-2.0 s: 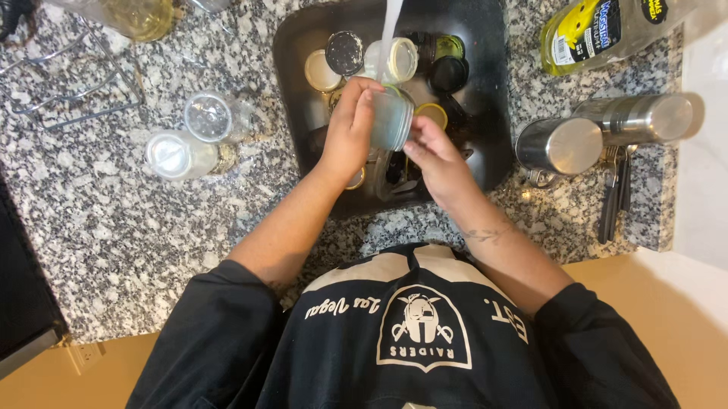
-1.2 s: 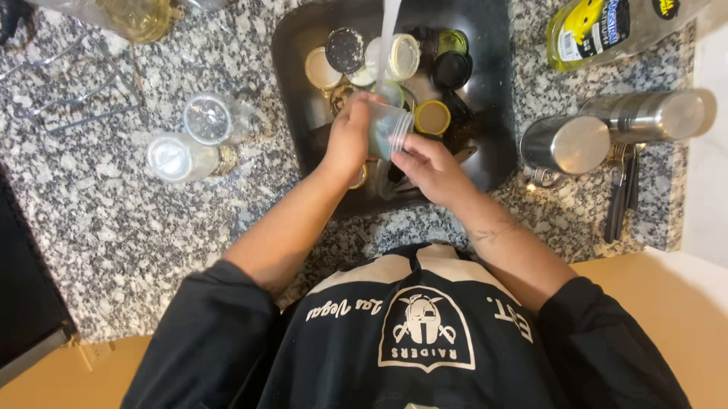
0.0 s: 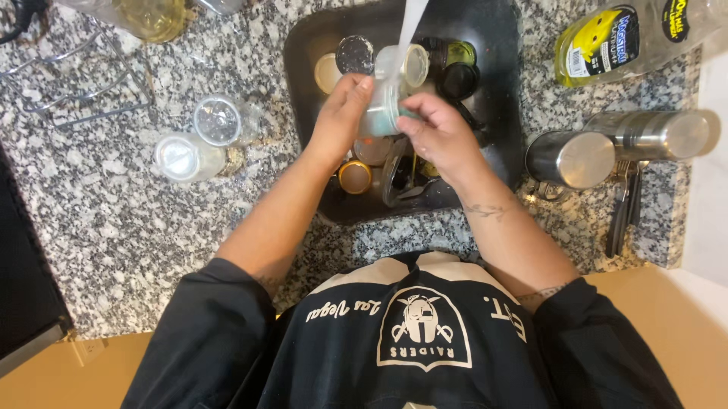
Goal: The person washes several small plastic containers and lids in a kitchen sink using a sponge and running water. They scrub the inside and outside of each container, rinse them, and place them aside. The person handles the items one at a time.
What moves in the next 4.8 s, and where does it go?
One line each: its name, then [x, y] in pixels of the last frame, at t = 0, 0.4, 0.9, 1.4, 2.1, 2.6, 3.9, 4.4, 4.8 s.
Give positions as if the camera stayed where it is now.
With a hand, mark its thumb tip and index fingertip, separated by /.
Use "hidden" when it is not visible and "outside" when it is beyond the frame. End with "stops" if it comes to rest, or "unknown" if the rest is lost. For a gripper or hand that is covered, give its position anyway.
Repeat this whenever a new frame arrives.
small clear plastic jar: [380, 110] [357, 94] [394, 101] [391, 108] [403, 122] [388, 148] [404, 148] [400, 148] [393, 146]
blue-green sponge: [389, 118] [450, 98] [442, 145] [468, 155] [468, 155] [443, 119] [437, 164] [439, 156] [402, 126]
left hand: [369, 81]/[374, 93] [355, 85]/[342, 74] [407, 118]/[383, 74] [361, 88]/[385, 78] [393, 120]/[388, 87] [350, 129]/[378, 108] [360, 138]/[389, 119] [361, 127]/[389, 119] [370, 126]/[385, 118]
right hand: [399, 122]/[398, 115] [479, 96]/[476, 103] [437, 171]/[444, 162] [400, 124]/[420, 88] [428, 126]/[422, 89] [447, 129]/[446, 110] [422, 145]/[418, 145] [424, 153]/[422, 140] [390, 155]/[377, 150]

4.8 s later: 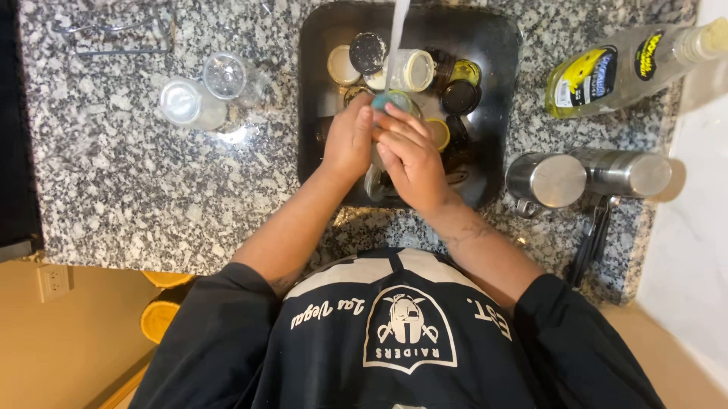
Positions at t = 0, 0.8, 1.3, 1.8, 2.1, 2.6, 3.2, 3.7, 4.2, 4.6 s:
small clear plastic jar: [383, 134] [380, 138] [385, 126] [391, 92] [384, 90] [381, 104] [392, 108] [397, 122] [400, 137] [369, 149]
blue-green sponge: [388, 106] [386, 134] [395, 107] [406, 120] [430, 99] [396, 114] [407, 119] [416, 124] [426, 144] [439, 135]
left hand: [365, 109]/[383, 108] [363, 122]/[372, 96] [370, 104]/[377, 87] [375, 62]/[390, 59] [379, 68]/[377, 58] [356, 91]/[371, 78] [376, 98]/[381, 83] [409, 153]/[407, 120] [380, 108]/[407, 130] [349, 128]/[369, 124]
right hand: [378, 140]/[367, 133] [379, 147]/[381, 145] [384, 131]/[386, 134] [386, 116]/[383, 117] [468, 91]/[446, 91] [398, 108]/[386, 102] [410, 117]/[404, 131] [424, 96]/[417, 110] [438, 122]/[421, 146] [476, 101]/[431, 100]

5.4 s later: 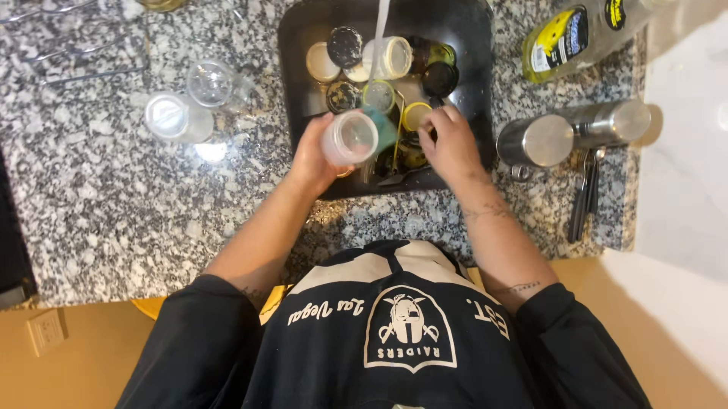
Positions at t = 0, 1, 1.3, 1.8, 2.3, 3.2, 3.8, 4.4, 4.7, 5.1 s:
small clear plastic jar: [350, 137] [364, 89] [352, 87] [352, 102] [356, 105] [350, 109] [360, 106] [359, 108] [361, 112] [371, 121]
wooden-handled knife: [414, 172] [427, 176] [451, 156] [417, 143] [415, 152] [408, 147] [406, 147] [397, 129] [397, 123] [399, 114]
left hand: [332, 112]/[355, 113] [337, 61]/[360, 68] [348, 76]/[340, 63] [355, 105]/[337, 83] [364, 113]/[342, 86] [368, 122]/[340, 91] [374, 125]/[348, 85] [373, 123]/[346, 90] [379, 128]/[346, 90] [390, 139]/[357, 98]
right hand: [420, 131]/[425, 123] [431, 184]/[440, 180] [446, 164]/[450, 170] [430, 174]/[420, 143] [424, 184]/[412, 150] [421, 184]/[407, 137] [413, 162]/[408, 145] [402, 142]/[406, 142] [401, 132]/[408, 136] [399, 126]/[405, 128]

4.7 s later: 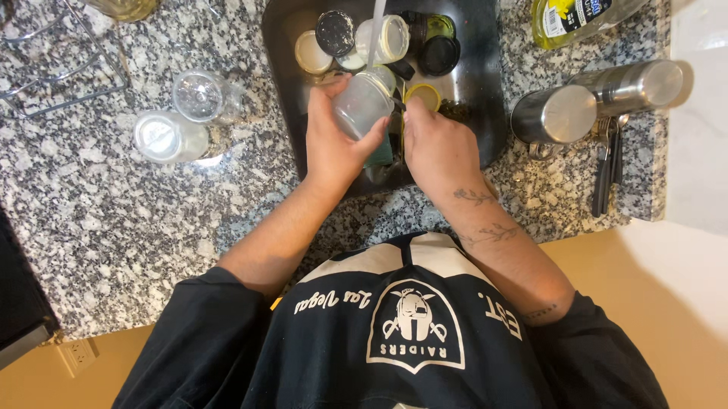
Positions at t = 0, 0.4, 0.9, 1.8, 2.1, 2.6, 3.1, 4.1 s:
small clear plastic jar: [363, 106] [375, 114] [367, 113] [359, 87] [358, 48] [352, 94] [352, 70] [346, 114]
wooden-handled knife: [404, 112] [405, 103] [400, 111] [398, 77] [408, 42] [457, 51] [447, 74] [448, 92]
left hand: [384, 120]/[344, 83] [397, 131]/[357, 91] [388, 129]/[346, 92] [380, 107]/[342, 63] [372, 79]/[345, 19] [362, 107]/[359, 45] [346, 66]/[329, 45] [339, 102]/[332, 103]
right hand: [408, 121]/[416, 124] [406, 115]/[412, 116] [401, 123]/[404, 124] [410, 87]/[420, 106] [413, 48]/[420, 57] [397, 77]/[405, 88] [386, 92]/[397, 101] [382, 122]/[405, 134]

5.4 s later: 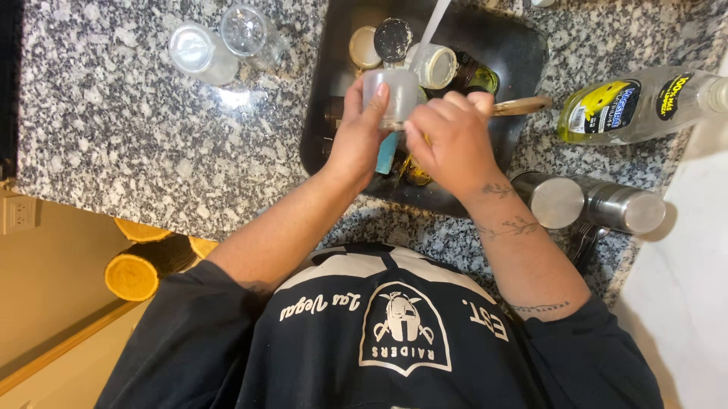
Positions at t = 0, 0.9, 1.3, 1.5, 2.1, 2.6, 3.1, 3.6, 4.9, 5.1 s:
small clear plastic jar: [389, 99] [389, 89] [388, 66] [399, 54] [387, 66] [381, 90] [384, 107] [384, 109] [396, 111] [394, 107]
wooden-handled knife: [475, 111] [469, 107] [486, 111] [479, 122] [452, 113] [466, 137] [481, 132] [481, 130] [484, 126] [490, 131]
left hand: [382, 87]/[378, 73] [391, 78]/[370, 63] [370, 48]/[370, 51] [386, 39]/[379, 35] [399, 60]/[367, 54] [400, 89]/[373, 58] [390, 75]/[379, 82] [392, 79]/[377, 88] [403, 85]/[395, 85] [385, 80]/[389, 80]
right hand: [410, 121]/[425, 136] [399, 116]/[408, 131] [432, 99]/[438, 114] [440, 99]/[443, 108] [415, 86]/[412, 98] [414, 117]/[425, 130] [415, 134]/[413, 130] [411, 127]/[415, 133] [416, 127]/[412, 129] [422, 129]/[421, 129]

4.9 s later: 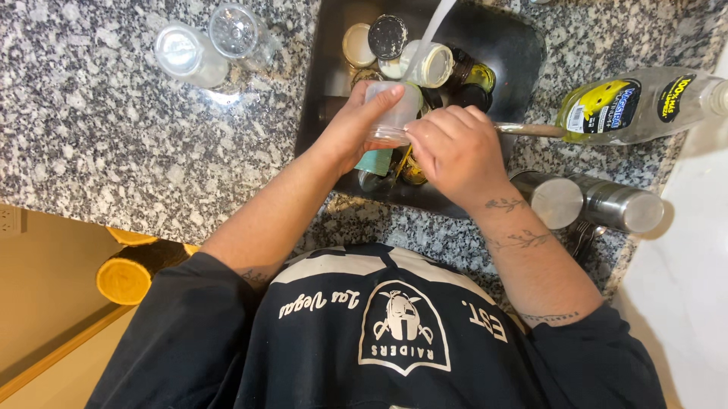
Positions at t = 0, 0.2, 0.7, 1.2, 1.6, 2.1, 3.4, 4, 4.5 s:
small clear plastic jar: [391, 112] [389, 108] [394, 119] [395, 116] [392, 115] [401, 67] [393, 128] [389, 133] [395, 124]
wooden-handled knife: [482, 128] [488, 133] [489, 131] [484, 128] [471, 122] [494, 153] hidden hidden hidden
left hand: [398, 86]/[390, 86] [379, 81]/[383, 81] [385, 95]/[386, 97] [402, 95]/[389, 99] [400, 98]/[386, 99] [408, 63]/[378, 44] [374, 119]/[381, 119] [398, 144]/[386, 118] [407, 137]/[390, 115]
right hand: [413, 131]/[409, 132] [420, 132]/[418, 132] [407, 141]/[415, 143] [404, 140]/[410, 142] [390, 142]/[399, 142] [452, 125]/[450, 116] [427, 134]/[428, 134] [422, 126]/[422, 130] [445, 128]/[448, 131]

